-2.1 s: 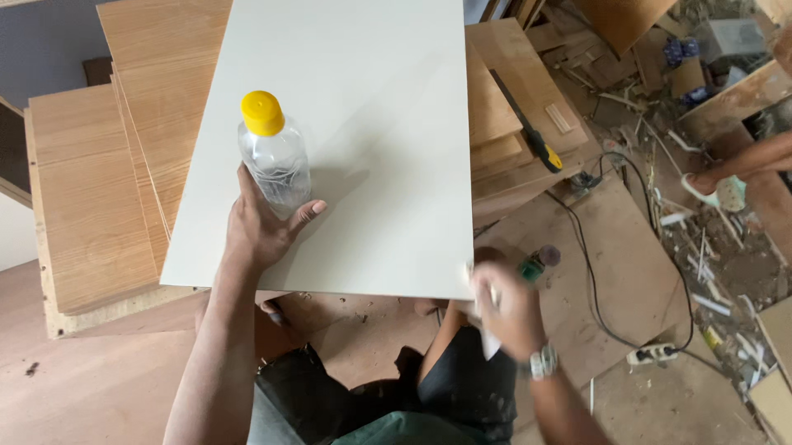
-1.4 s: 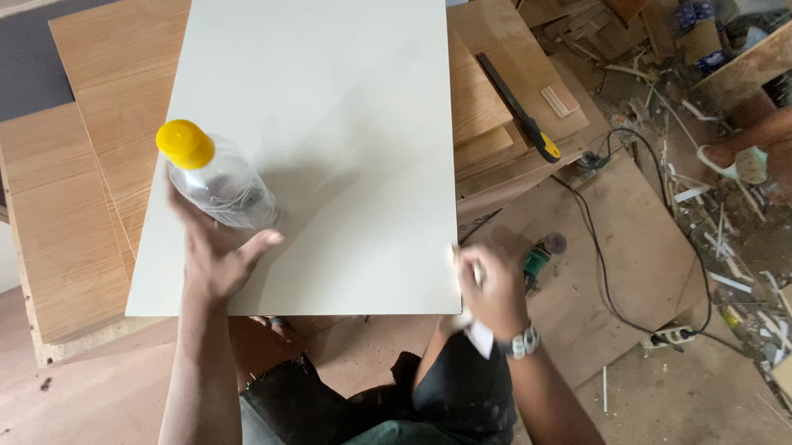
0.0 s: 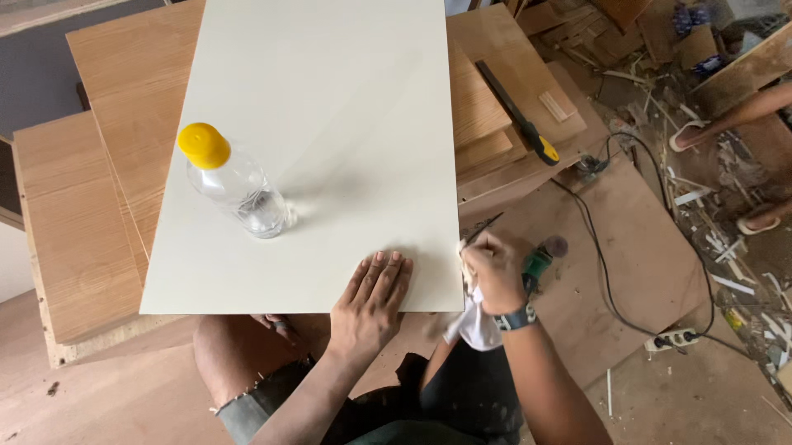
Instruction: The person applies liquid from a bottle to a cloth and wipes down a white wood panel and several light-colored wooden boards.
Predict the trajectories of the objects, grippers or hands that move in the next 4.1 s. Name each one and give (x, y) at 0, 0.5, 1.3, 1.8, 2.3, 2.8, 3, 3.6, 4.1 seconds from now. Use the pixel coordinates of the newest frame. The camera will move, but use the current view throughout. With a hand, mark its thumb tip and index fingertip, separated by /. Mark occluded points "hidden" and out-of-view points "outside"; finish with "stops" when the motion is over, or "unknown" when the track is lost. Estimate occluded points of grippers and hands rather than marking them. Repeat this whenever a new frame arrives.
clear plastic bottle with yellow cap: (235, 185) (235, 185) (401, 311) (428, 303) (432, 296) (289, 195) (298, 196) (306, 191) (305, 189)
white cloth rag: (474, 311) (471, 362) (476, 345) (477, 346) (474, 342) (470, 272) (461, 270) (461, 289) (471, 296)
left hand: (384, 290)/(410, 263) (333, 289)/(293, 257) (426, 306)/(465, 278) (442, 284)/(490, 278) (440, 279)/(480, 271) (339, 197)/(274, 165) (333, 222)/(268, 183) (350, 220)/(288, 187) (356, 219)/(296, 192)
right hand: (463, 253)/(475, 271) (486, 338)/(493, 349) (528, 328)/(513, 306) (525, 323)/(507, 302) (520, 314)/(507, 299) (469, 271)/(462, 269) (462, 273)/(455, 263) (463, 279)/(454, 270) (469, 266)/(457, 265)

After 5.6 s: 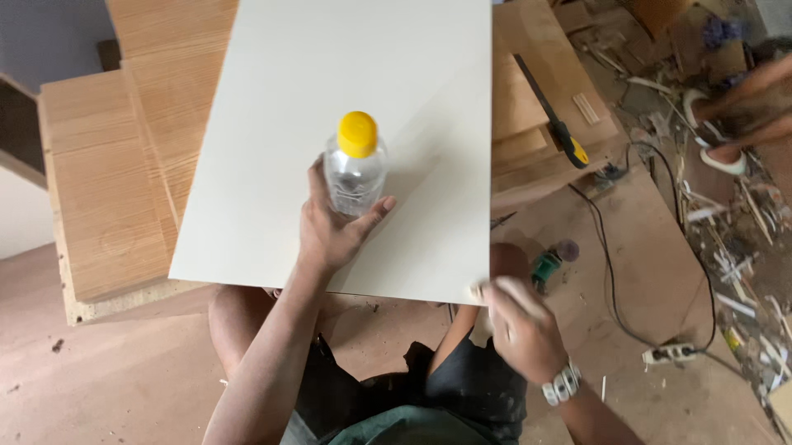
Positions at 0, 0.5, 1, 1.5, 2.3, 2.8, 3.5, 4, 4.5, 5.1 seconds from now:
white cloth rag: (480, 297) (472, 288) (450, 282) (472, 293) (504, 338) (489, 333) (483, 320) (480, 369) (438, 317) (423, 316)
left hand: (387, 200)/(330, 156) (396, 204)/(334, 156) (399, 213)/(328, 147) (413, 274)/(408, 251) (496, 341)/(495, 286) (461, 310)/(464, 315) (441, 287)/(470, 314) (482, 350)/(477, 334) (366, 303)/(354, 273) (366, 282)/(358, 319)
right hand: (496, 291)/(479, 277) (472, 277)/(462, 269) (458, 283)/(448, 276) (478, 288)/(466, 280) (514, 327)/(506, 319) (502, 304)/(500, 300) (488, 334)/(479, 333) (499, 348)/(487, 341) (397, 301)/(395, 291) (389, 307)/(386, 293)

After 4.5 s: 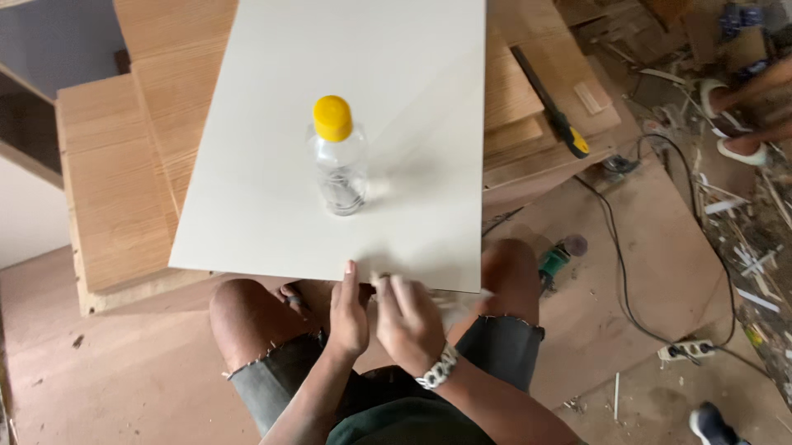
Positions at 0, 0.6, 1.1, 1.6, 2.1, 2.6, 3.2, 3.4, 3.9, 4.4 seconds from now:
white cloth rag: (427, 299) (412, 299) (472, 293) (489, 270) (455, 253) (460, 238) (483, 348) (517, 326) (488, 253) (483, 286)
left hand: (364, 292)/(352, 263) (360, 269)/(353, 305) (369, 281)/(381, 261) (368, 291)/(368, 265) (365, 270)/(389, 282) (374, 270)/(398, 284) (489, 292)/(455, 223) (526, 381)/(531, 321) (442, 272)/(453, 282) (441, 271)/(449, 291)
right hand: (386, 285)/(384, 275) (378, 290)/(375, 277) (455, 287)/(447, 281) (472, 251)/(461, 238) (457, 250)/(450, 238) (457, 252)/(450, 239) (503, 342)/(499, 346) (543, 313)/(536, 309) (483, 196)/(485, 205) (485, 259)/(484, 260)

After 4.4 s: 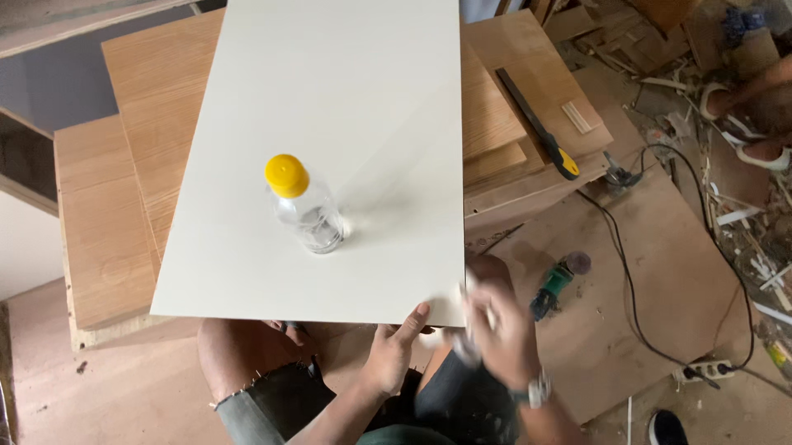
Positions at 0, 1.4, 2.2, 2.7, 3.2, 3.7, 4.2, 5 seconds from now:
white cloth rag: (468, 321) (463, 347) (480, 360) (448, 302) (415, 313) (423, 332) (434, 324) (270, 348)
white wood panel: (329, 146) (329, 146) (327, 131) (309, 194) (298, 207) (399, 155) stops
left hand: (425, 305)/(435, 324) outside (431, 309)/(450, 310) unknown
right hand: (470, 293)/(469, 294) (459, 367)/(450, 353) (510, 313)/(509, 313) (442, 238)/(441, 242) (417, 276)/(408, 244) (431, 262)/(428, 256) (449, 256)/(447, 258) (270, 353)/(253, 339)

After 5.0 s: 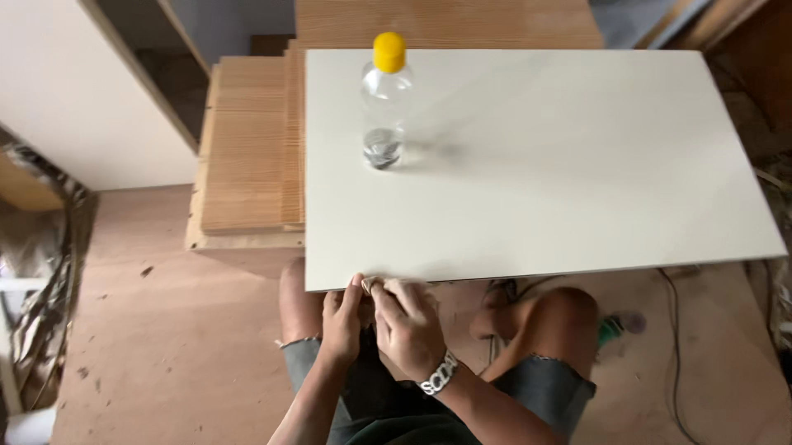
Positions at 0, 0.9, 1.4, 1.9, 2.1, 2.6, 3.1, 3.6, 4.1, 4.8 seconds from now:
clear plastic bottle with yellow cap: (386, 104) (386, 104) (386, 104) (493, 217) (504, 292) (460, 288) (487, 287) (494, 269) (467, 117) (457, 114)
white cloth rag: (386, 292) (475, 285) (548, 302) (551, 310) (547, 340) (515, 338) (500, 337) (531, 328) (628, 297) (561, 292)
left hand: (362, 277)/(363, 300) (423, 265)/(411, 273) (413, 157)/(322, 93) (478, 234)/(486, 169) (483, 313)/(513, 254) (444, 312)/(485, 260) (452, 260)/(492, 259) (467, 292)/(509, 243) (493, 153)/(455, 111) (480, 162)/(439, 125)
right hand: (383, 297)/(376, 279) (485, 284)/(483, 275) (593, 272)/(594, 269) (612, 289)/(600, 292) (612, 302)/(594, 299) (567, 308)/(553, 292) (551, 299)/(541, 278) (571, 305)/(566, 290) (580, 262)/(584, 254) (548, 276)/(557, 264)

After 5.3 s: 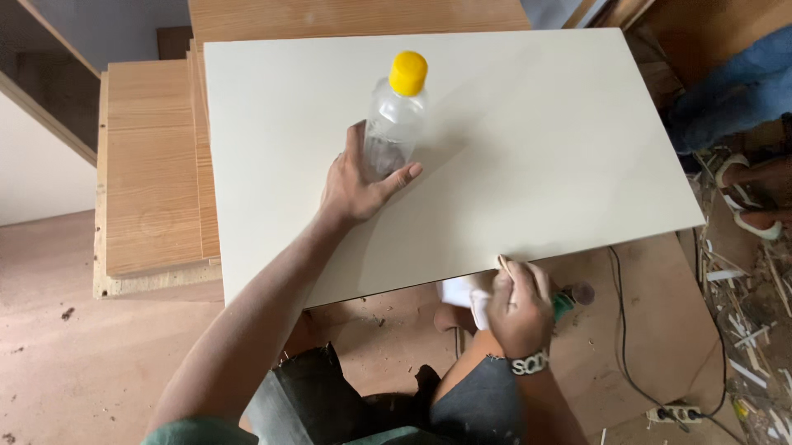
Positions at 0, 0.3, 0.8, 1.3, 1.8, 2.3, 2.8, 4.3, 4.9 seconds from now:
white cloth rag: (475, 294) (480, 289) (467, 288) (480, 277) (431, 284) (423, 298) (444, 311) (507, 297) (532, 296)
left hand: (417, 173)/(373, 133) (416, 166)/(371, 120) (416, 165)/(368, 107) (415, 201)/(327, 121) (358, 297)/(368, 294) (340, 285)/(366, 304) (376, 292)/(392, 304) (300, 297)/(317, 305) (328, 305)/(341, 297)
right hand: (506, 272)/(507, 260) (507, 268)/(503, 257) (481, 270)/(476, 261) (485, 269)/(480, 254) (444, 276)/(445, 263) (433, 280)/(440, 266) (452, 267)/(451, 264) (499, 258)/(494, 256) (534, 247)/(540, 250)

